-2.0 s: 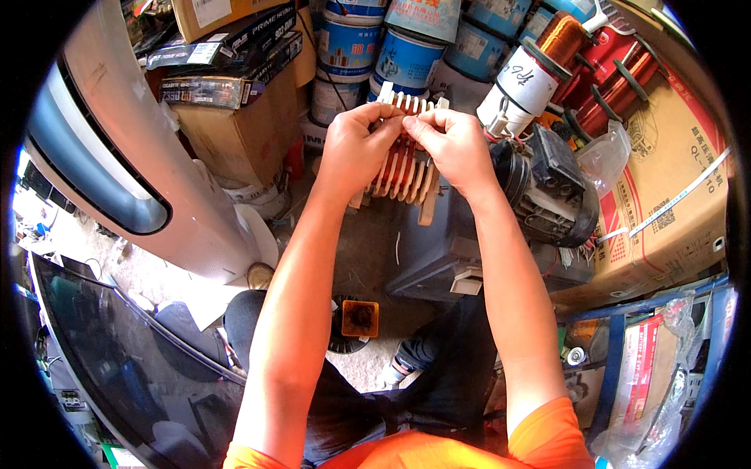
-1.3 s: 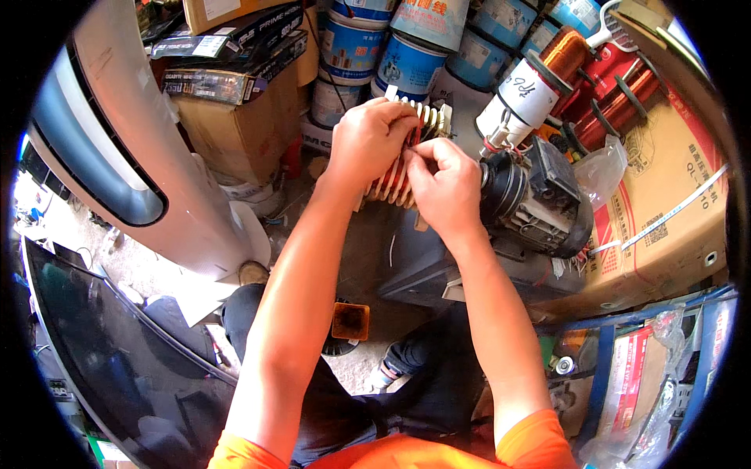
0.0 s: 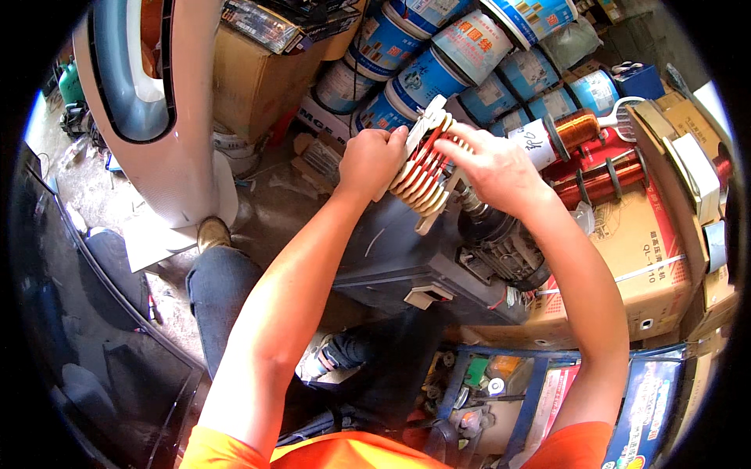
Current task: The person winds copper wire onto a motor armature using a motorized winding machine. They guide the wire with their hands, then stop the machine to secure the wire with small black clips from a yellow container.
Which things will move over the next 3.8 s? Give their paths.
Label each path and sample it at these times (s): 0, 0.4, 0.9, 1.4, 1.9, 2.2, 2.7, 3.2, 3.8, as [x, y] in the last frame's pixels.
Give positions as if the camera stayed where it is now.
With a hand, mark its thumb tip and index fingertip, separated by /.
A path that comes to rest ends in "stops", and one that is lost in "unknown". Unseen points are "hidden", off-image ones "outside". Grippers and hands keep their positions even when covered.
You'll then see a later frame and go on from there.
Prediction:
small black twist tie: hidden hidden hidden hidden hidden hidden hidden [422, 151] [461, 157]
left hand: [403, 128]/[393, 148] [404, 127]/[395, 150] [404, 128]/[396, 152] [407, 129]/[397, 153] [406, 129]/[397, 152] [407, 130]/[398, 153] [402, 90]/[426, 117] [419, 94]/[455, 142] [454, 151]/[456, 142]
right hand: [470, 162]/[452, 146] [449, 156]/[453, 166] [454, 166]/[457, 159] [452, 169]/[467, 166] [450, 164]/[454, 157] [461, 146]/[470, 145] [450, 171]/[457, 155] [435, 152]/[431, 134] [480, 142]/[475, 147]

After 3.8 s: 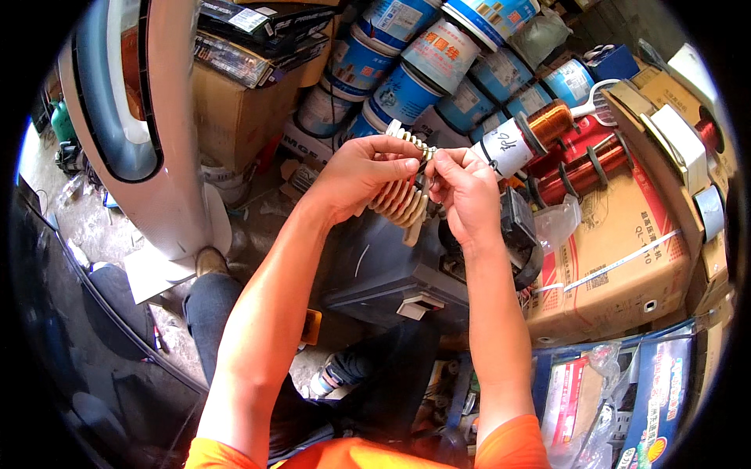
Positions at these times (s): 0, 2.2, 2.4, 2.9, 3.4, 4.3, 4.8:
small black twist tie: [424, 168] [417, 178] [412, 176] [410, 167] [407, 161] [411, 166] [412, 167]
left hand: [415, 163]/[418, 154] [377, 144]/[372, 146] [377, 143]/[373, 147] [378, 144]/[373, 149] [377, 145]/[372, 148] [377, 148]/[373, 150] [400, 151]/[401, 141]
right hand: [441, 150]/[438, 156] [425, 168]/[419, 175] [418, 168]/[416, 176] [414, 161]/[412, 165] [413, 159]/[412, 159] [421, 170]/[421, 168] [417, 178]/[421, 172]

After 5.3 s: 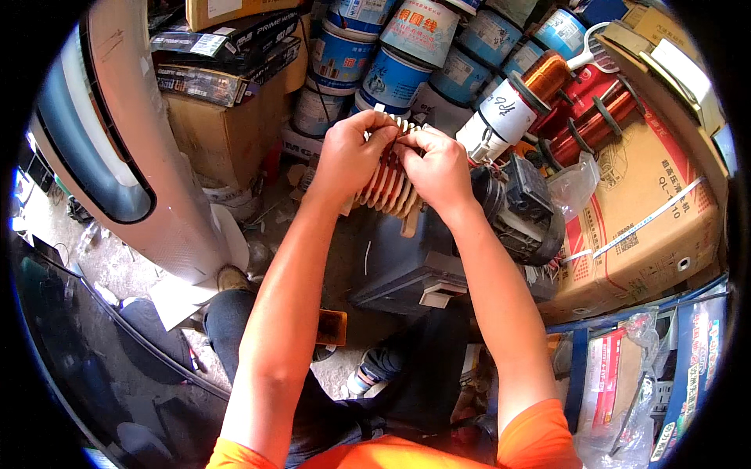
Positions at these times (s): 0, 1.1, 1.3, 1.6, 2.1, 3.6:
left hand: [392, 130]/[389, 125] [392, 146]/[390, 132] [395, 144]/[391, 134] [392, 142]/[388, 136] [396, 136]/[390, 122] [368, 133]/[374, 156]
right hand: [403, 145]/[404, 141] [400, 138]/[401, 136] [406, 140]/[402, 137] [407, 140]/[409, 132] [393, 156]/[399, 151] [408, 144]/[420, 155]

